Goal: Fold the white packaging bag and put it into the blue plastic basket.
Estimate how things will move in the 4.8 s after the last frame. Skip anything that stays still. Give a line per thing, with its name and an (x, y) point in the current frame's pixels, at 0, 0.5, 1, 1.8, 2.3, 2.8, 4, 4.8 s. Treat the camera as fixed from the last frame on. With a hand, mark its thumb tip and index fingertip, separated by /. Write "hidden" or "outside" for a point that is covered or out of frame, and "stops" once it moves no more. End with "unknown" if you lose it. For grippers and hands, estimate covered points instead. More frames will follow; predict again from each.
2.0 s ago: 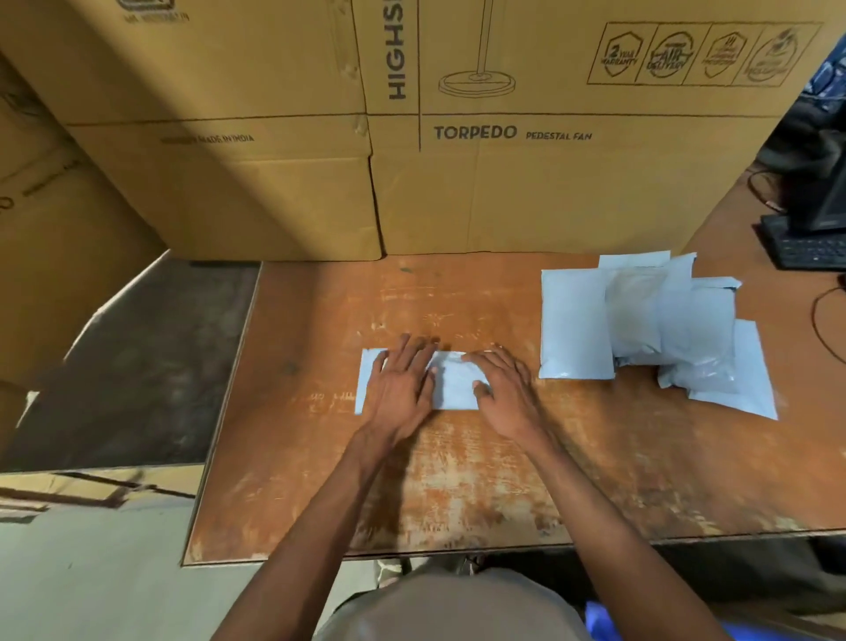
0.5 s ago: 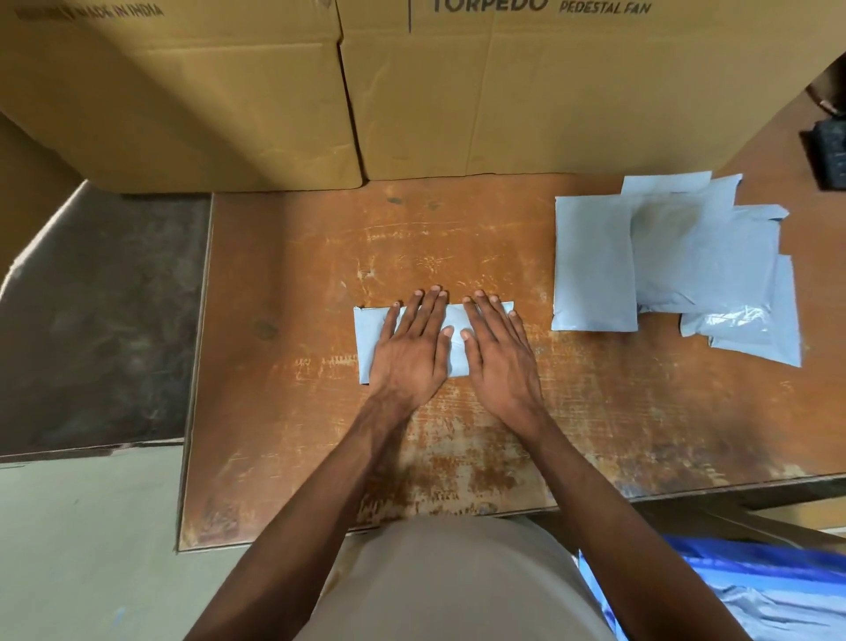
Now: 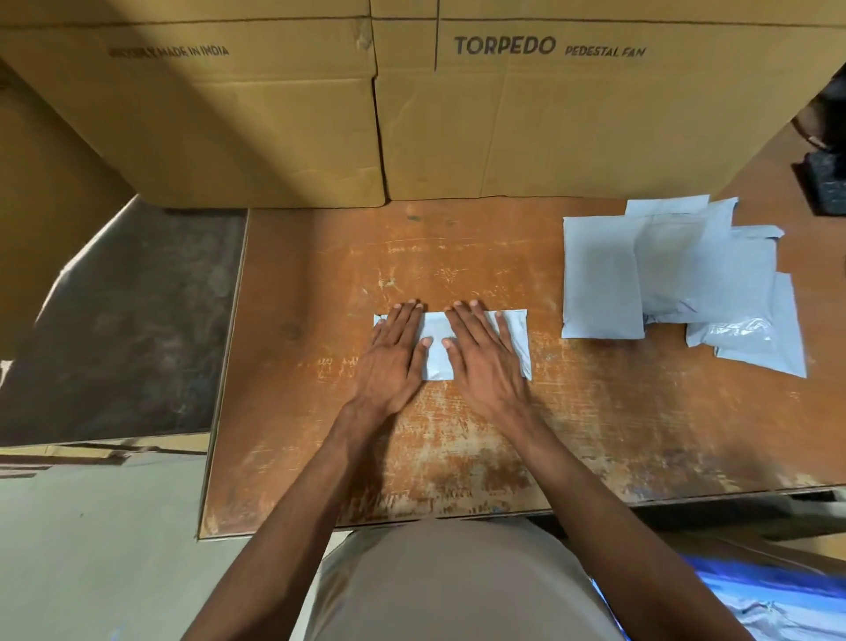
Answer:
left hand: (424, 338)/(416, 305) (422, 338)/(415, 305) (424, 337)/(419, 305) (399, 333)/(391, 305) (440, 346)/(437, 314) (448, 348)/(440, 314) (412, 352)/(402, 316) (429, 365)/(414, 322)
right hand: (453, 337)/(456, 310) (453, 337)/(454, 306) (450, 339)/(450, 310) (527, 339)/(537, 302) (489, 343)/(493, 313) (480, 347)/(482, 314) (446, 352)/(445, 319) (454, 368)/(468, 321)

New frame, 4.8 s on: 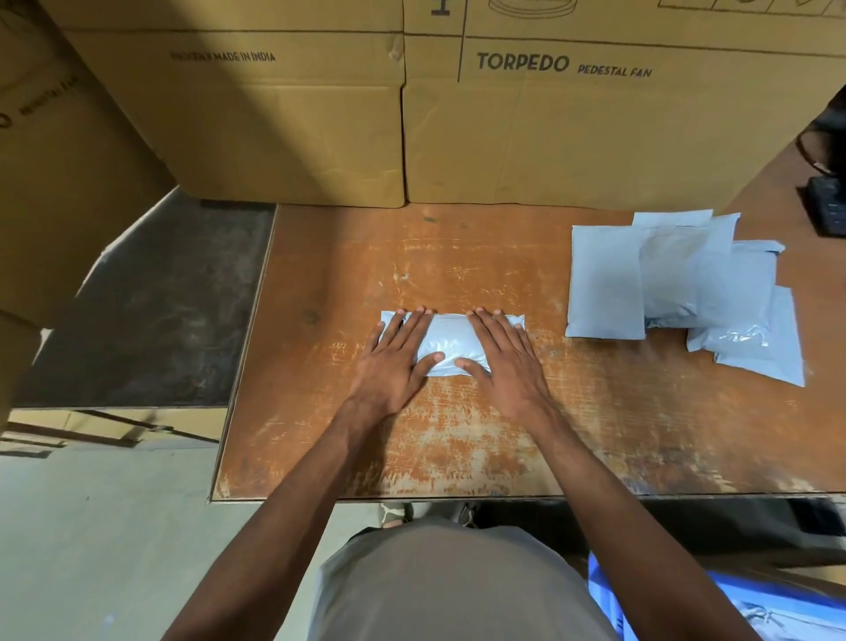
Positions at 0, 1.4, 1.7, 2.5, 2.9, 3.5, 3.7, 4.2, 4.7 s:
white packaging bag: (451, 344) (456, 349) (458, 352) (447, 357) (449, 356) (448, 357) (448, 368) (566, 447) outside
left hand: (437, 353)/(425, 313) (426, 349)/(434, 306) (424, 354)/(439, 307) (442, 354)/(438, 325) (441, 356)/(437, 325) (449, 355)/(446, 322) (451, 367)/(453, 332) (550, 434)/(576, 440) outside
right hand: (460, 357)/(476, 315) (492, 349)/(495, 309) (495, 360)/(502, 326) (472, 358)/(477, 329) (470, 360)/(477, 330) (473, 360)/(491, 330) (478, 372)/(505, 339) (593, 500)/(616, 487) outside

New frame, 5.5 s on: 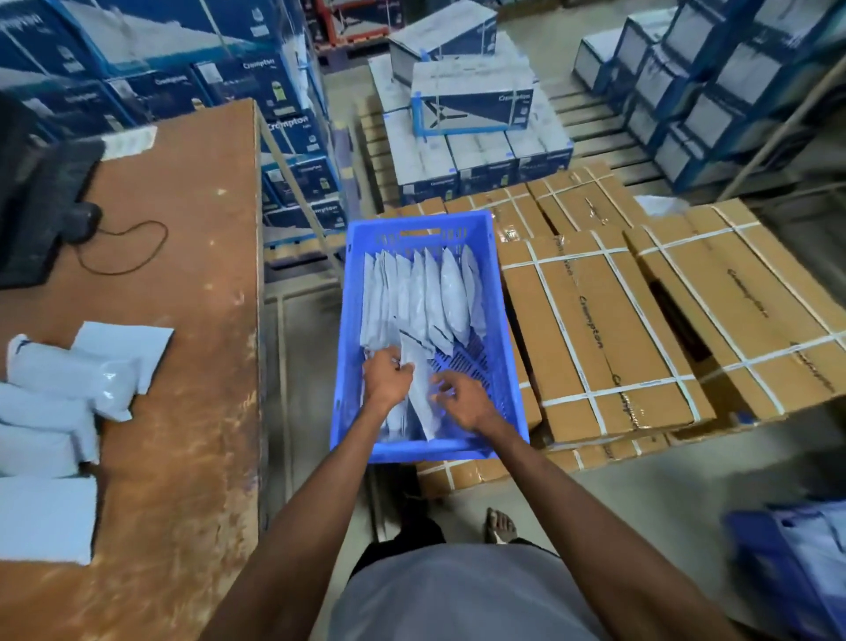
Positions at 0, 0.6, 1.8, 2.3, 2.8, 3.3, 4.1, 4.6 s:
white packaging bag: (418, 383) (426, 393) (429, 398) (424, 396) (424, 396) (424, 396) (424, 396) hidden
white packaging bag: (46, 519) (46, 519) (46, 519) (46, 519) (46, 519) (46, 519) (46, 519) (22, 569)
left hand: (411, 367)/(404, 367) (415, 377)/(413, 376) (430, 392)/(420, 351) (418, 393)/(407, 355) (393, 439)/(363, 412) (250, 545)/(198, 537) (77, 587)/(32, 584) outside
right hand: (435, 396)/(435, 385) (439, 399)/(439, 389) (438, 429)/(443, 405) (449, 387)/(449, 363) (423, 390)/(411, 362) (283, 497)/(248, 473) (79, 525)/(87, 485) (65, 590)/(64, 586)

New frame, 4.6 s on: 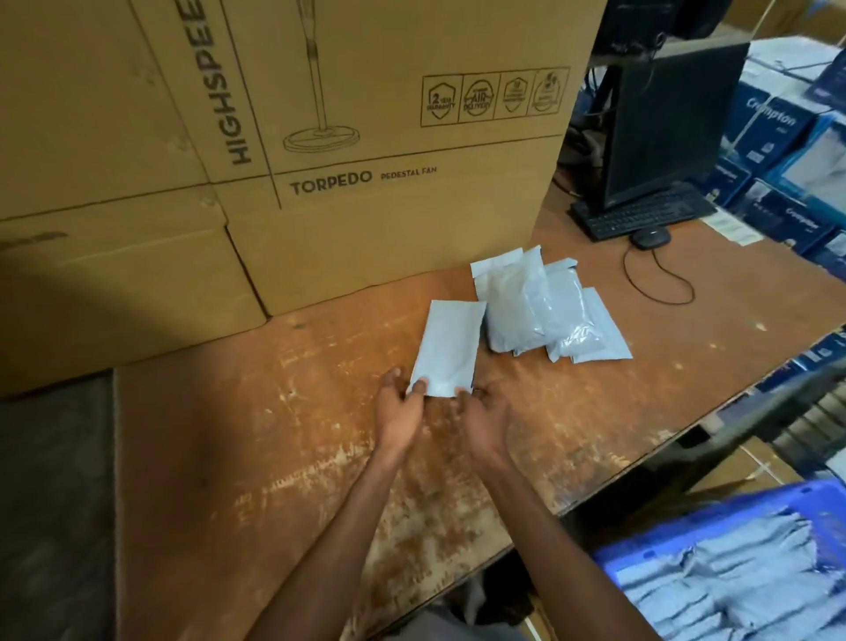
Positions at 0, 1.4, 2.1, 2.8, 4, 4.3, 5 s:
white packaging bag: (447, 348) (399, 451) (399, 451) (401, 451) (401, 448) (403, 452) (393, 452)
left hand: (425, 378)/(403, 370) (403, 449)/(392, 417) (402, 447)/(390, 414) (371, 453)/(358, 418) (371, 457)/(362, 419) (368, 473)/(373, 412) (369, 490)/(370, 454)
right hand: (458, 392)/(460, 390) (429, 443)/(430, 411) (427, 442)/(426, 408) (395, 448)/(394, 413) (414, 449)/(397, 411) (435, 455)/(423, 421) (436, 478)/(429, 442)

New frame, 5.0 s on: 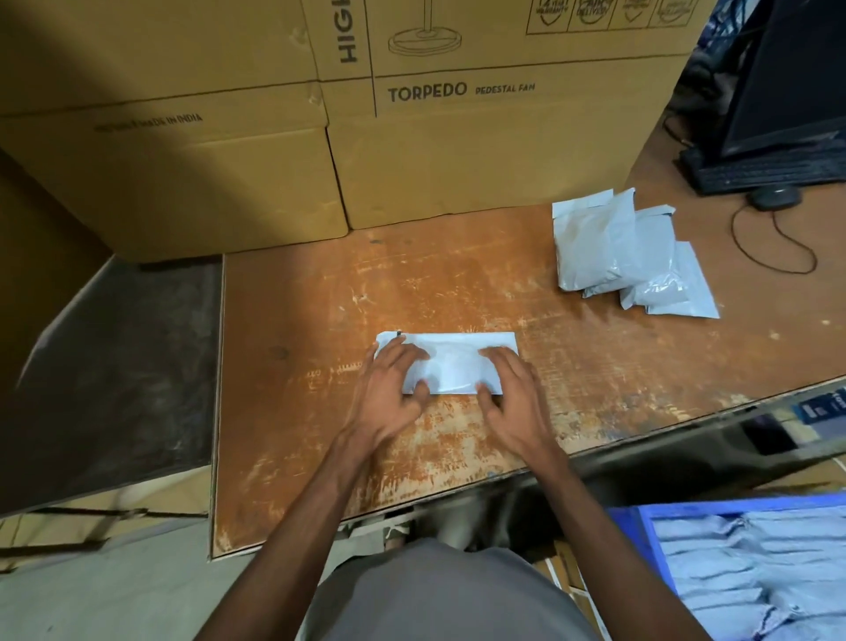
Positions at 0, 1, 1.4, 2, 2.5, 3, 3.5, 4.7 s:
left hand: (422, 382)/(426, 355) (441, 356)/(438, 325) (436, 349)/(433, 324) (415, 359)/(409, 333) (415, 359)/(410, 330) (432, 354)/(425, 324) (439, 362)/(431, 331) (424, 348)/(419, 335)
right hand: (484, 386)/(482, 355) (467, 358)/(467, 328) (471, 354)/(473, 324) (443, 362)/(442, 334) (442, 360)/(442, 336) (477, 358)/(479, 330) (477, 360)/(478, 333) (487, 342)/(485, 336)

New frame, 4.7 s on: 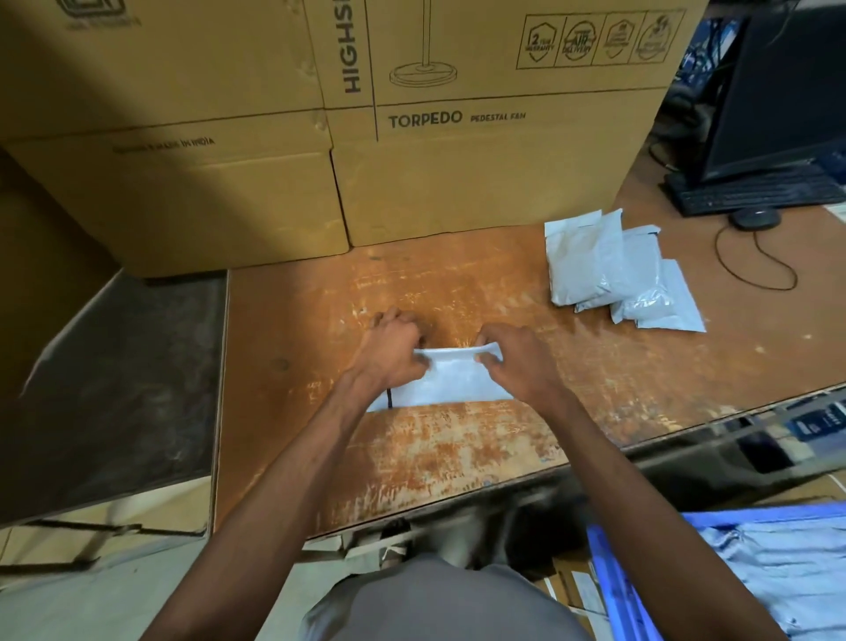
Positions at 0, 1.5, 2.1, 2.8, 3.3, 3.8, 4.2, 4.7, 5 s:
white packaging bag: (443, 377) (431, 374) (446, 412) (655, 603) outside outside outside outside outside
left hand: (422, 360)/(417, 347) (432, 369)/(422, 338) (433, 396)/(449, 382) (695, 571)/(685, 562) outside outside/(834, 625) outside outside outside/(763, 639)
right hand: (483, 354)/(481, 347) (454, 370)/(452, 341) (477, 423)/(486, 388) outside outside outside outside outside outside

